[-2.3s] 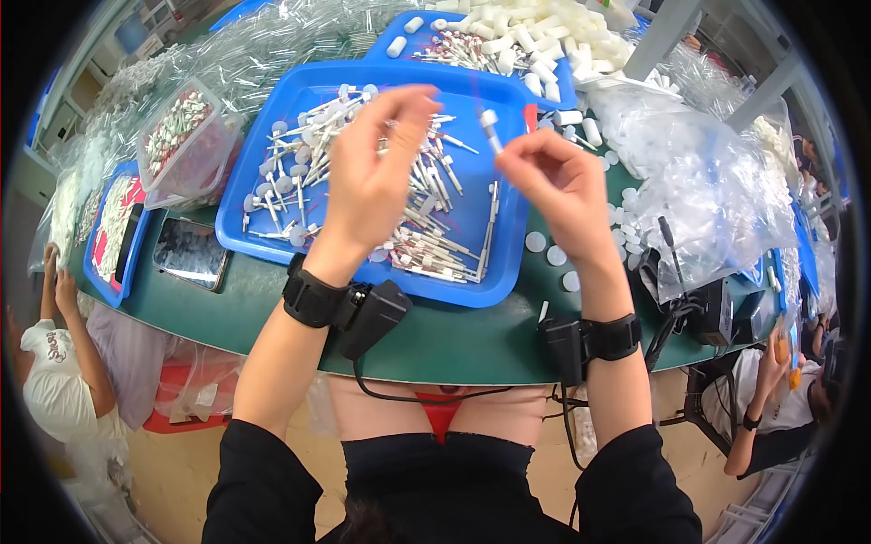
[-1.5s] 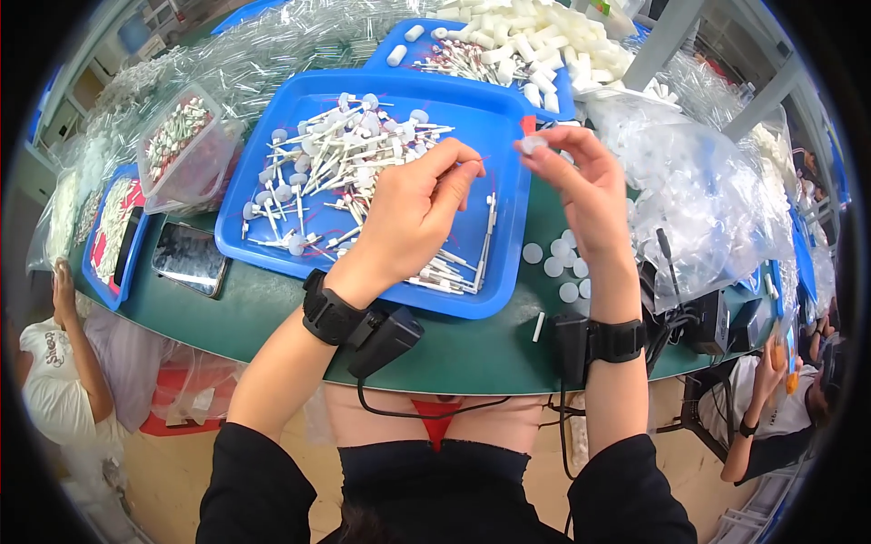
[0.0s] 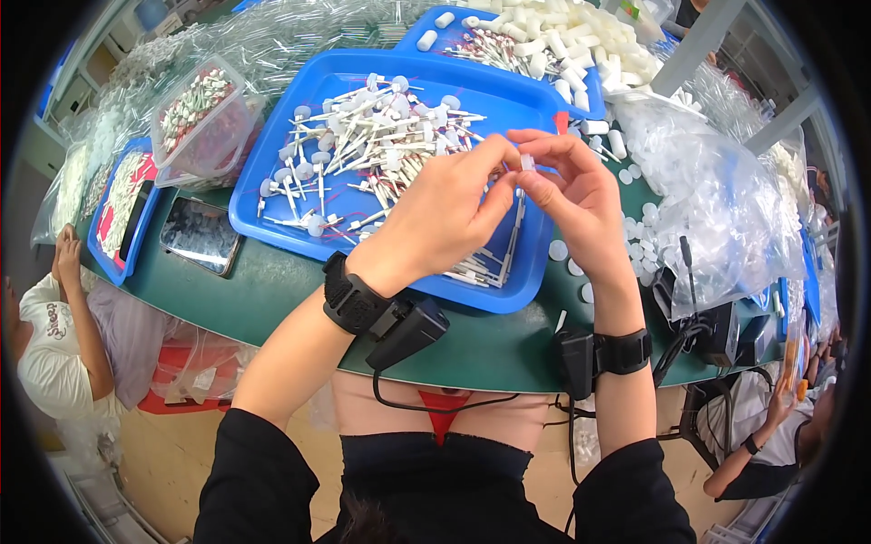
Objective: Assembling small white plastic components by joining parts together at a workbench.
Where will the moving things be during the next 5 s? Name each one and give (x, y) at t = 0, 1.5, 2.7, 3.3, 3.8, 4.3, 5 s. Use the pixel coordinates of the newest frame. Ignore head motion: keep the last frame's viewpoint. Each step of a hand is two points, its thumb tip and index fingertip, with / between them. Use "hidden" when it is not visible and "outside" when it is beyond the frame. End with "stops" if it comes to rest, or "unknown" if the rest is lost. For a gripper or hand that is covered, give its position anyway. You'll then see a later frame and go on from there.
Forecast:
white wired stem: hidden (493, 228) (513, 174) hidden hidden hidden hidden
translucent round cap: (527, 163) (536, 182) (527, 172) hidden hidden hidden hidden
white wired stem: hidden hidden hidden hidden (514, 190) (504, 166) (480, 173)
left hand: (508, 182)/(513, 166) (520, 188)/(522, 172) (496, 171)/(506, 166) (448, 120)/(438, 116) (379, 68)/(395, 75) (498, 139)/(514, 133) (481, 148)/(487, 133)
right hand: (527, 171)/(525, 149) (531, 189)/(529, 171) (523, 184)/(525, 161) (485, 238)/(498, 232) (529, 222)/(536, 211) (579, 150)/(578, 150) (560, 217)/(574, 205)

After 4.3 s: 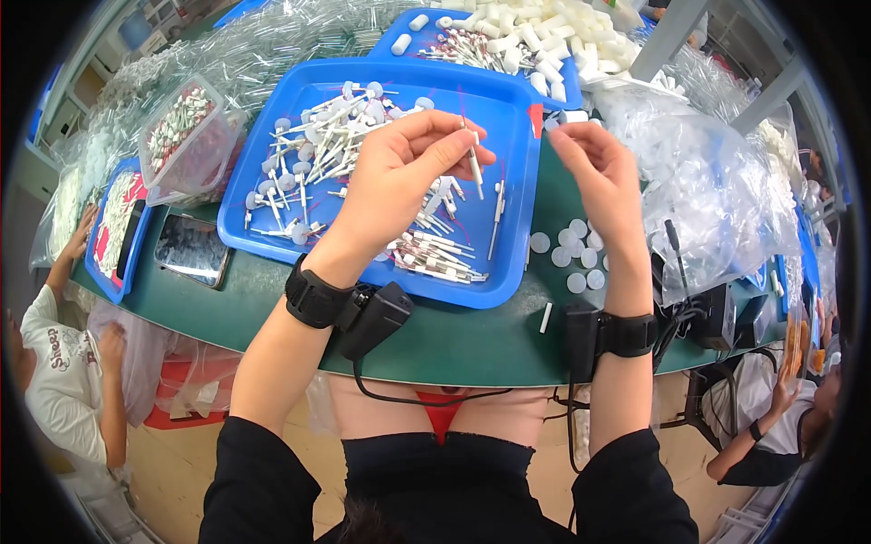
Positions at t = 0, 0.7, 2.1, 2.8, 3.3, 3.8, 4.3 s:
white wired stem: (474, 163) (453, 172) hidden hidden (472, 164) (482, 167) (482, 175)
translucent round cap: hidden hidden (513, 146) (498, 155) (493, 163) (498, 168) (493, 174)
left hand: (465, 137)/(481, 130) (451, 147)/(458, 132) (478, 157)/(485, 154) (473, 171)/(470, 165) (460, 170)/(479, 126) (457, 174)/(475, 160) (452, 182)/(470, 170)
right hand: (551, 142)/(551, 141) (540, 210)/(554, 197) (523, 145)/(506, 121) (498, 167)/(493, 142) (494, 185)/(494, 151) (501, 180)/(498, 154) (493, 189)/(489, 161)

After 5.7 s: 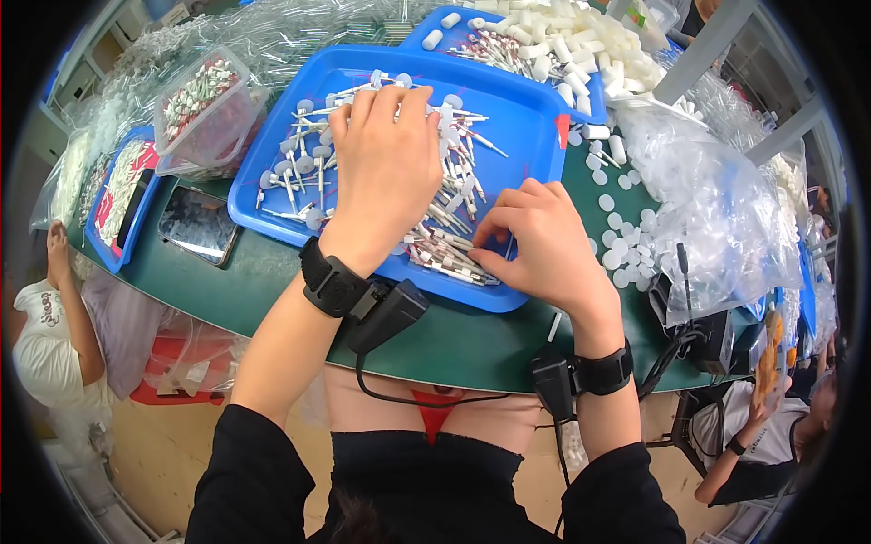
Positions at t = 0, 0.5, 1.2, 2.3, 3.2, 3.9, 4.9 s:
white wired stem: hidden (476, 237) (533, 156) hidden hidden hidden (517, 169)
translucent round cap: hidden hidden hidden (528, 163) (528, 141) (514, 159) (531, 172)
left hand: (434, 116)/(429, 96) (432, 107)/(431, 99) (458, 110)/(461, 113) (503, 174)/(505, 176) (488, 167)/(487, 169) (496, 175)/(501, 162) (496, 168)/(510, 160)
right hand: (483, 256)/(493, 245) (493, 243)/(495, 234) (531, 182)/(533, 178) (535, 180)/(532, 147) (532, 151)/(529, 119) (517, 177)/(517, 144) (529, 184)/(534, 161)

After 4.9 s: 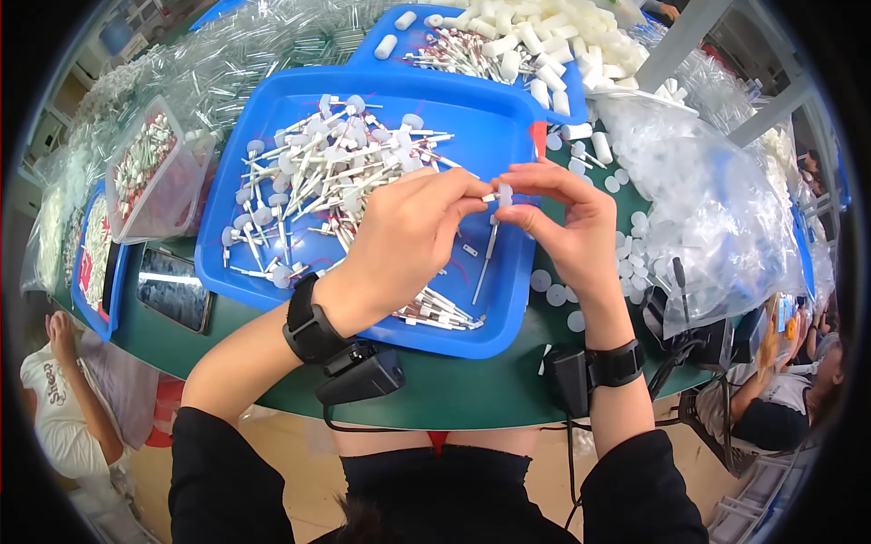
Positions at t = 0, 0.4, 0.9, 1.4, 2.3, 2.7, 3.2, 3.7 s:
white wired stem: (489, 199) (487, 205) (445, 132) hidden hidden hidden hidden hidden
translucent round cap: (505, 197) (502, 203) (462, 125) hidden hidden hidden hidden hidden
white wired stem: hidden hidden hidden hidden (502, 178) (486, 232) hidden hidden
left hand: (465, 200)/(480, 189) (460, 200)/(478, 194) (431, 150)/(438, 133) (430, 149)/(433, 112) (486, 189)/(496, 180) (493, 210)/(506, 192) (480, 185)/(488, 196) (476, 198)/(483, 192)
right hand: (504, 211)/(507, 183) (496, 218)/(501, 197) (511, 200)/(535, 188) (460, 292)/(469, 282) (500, 205)/(504, 198) (578, 176)/(592, 171) (515, 201)/(512, 161) (514, 208)/(512, 169)

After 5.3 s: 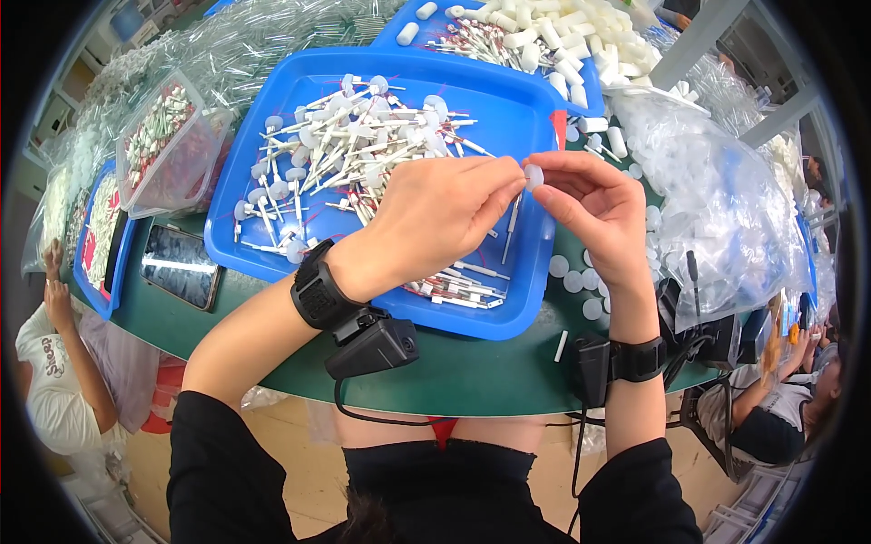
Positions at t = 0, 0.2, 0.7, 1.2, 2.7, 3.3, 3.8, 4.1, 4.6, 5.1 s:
white wired stem: hidden hidden hidden (506, 174) (515, 177) (454, 111) (492, 122) (520, 132) stops
translucent round cap: hidden (535, 179) (530, 181) (536, 175) (528, 178) (478, 97) (481, 113) stops
white wired stem: hidden hidden hidden hidden hidden hidden (542, 192) (508, 171) (490, 200) (483, 178)
left hand: (505, 188)/(509, 182) (506, 189)/(509, 186) (507, 188)/(505, 192) (490, 179)/(525, 118) (492, 177)/(502, 176) (450, 117)/(458, 97) (488, 153)/(517, 128) (509, 169)/(529, 148) (508, 170)/(520, 155) (507, 163)/(509, 165)

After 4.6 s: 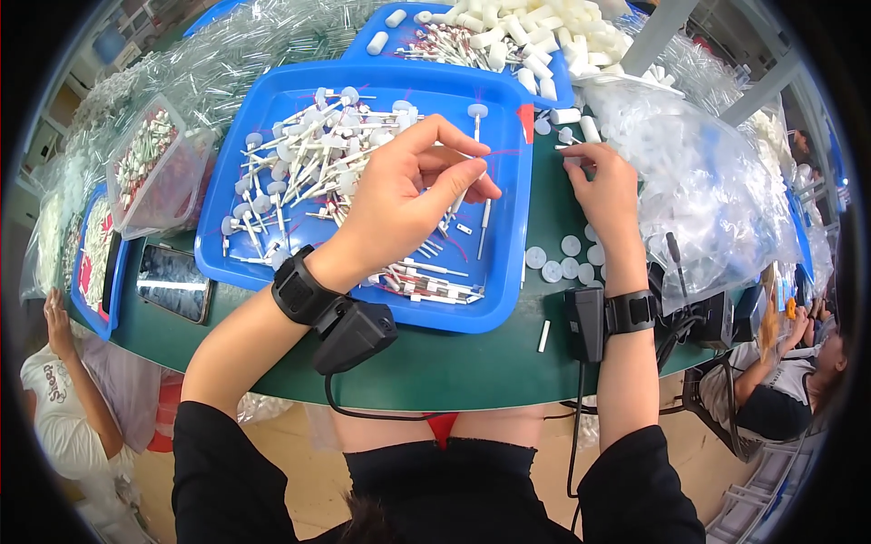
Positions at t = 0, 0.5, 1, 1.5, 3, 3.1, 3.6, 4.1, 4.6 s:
white wired stem: (460, 199) (452, 177) (445, 157) hidden (484, 171) (487, 173) (487, 174) hidden hidden
translucent round cap: hidden (506, 154) (501, 162) (502, 162) (508, 167) (511, 167) (501, 174) (481, 169) (459, 165)
left hand: (475, 168)/(486, 152) (475, 161)/(478, 163) (471, 158)/(469, 154) (475, 170)/(477, 161) (476, 176)/(489, 156) (479, 174)/(489, 153) (471, 177)/(480, 174) (422, 183)/(437, 178) (403, 166)/(406, 171)
right hand: (569, 165)/(566, 148) (517, 167)/(507, 134) (510, 177)/(506, 144) (508, 179)/(506, 149) (511, 190)/(513, 152) (513, 189)/(515, 151) (508, 189)/(503, 158) (459, 205)/(463, 179) (461, 193)/(468, 167)

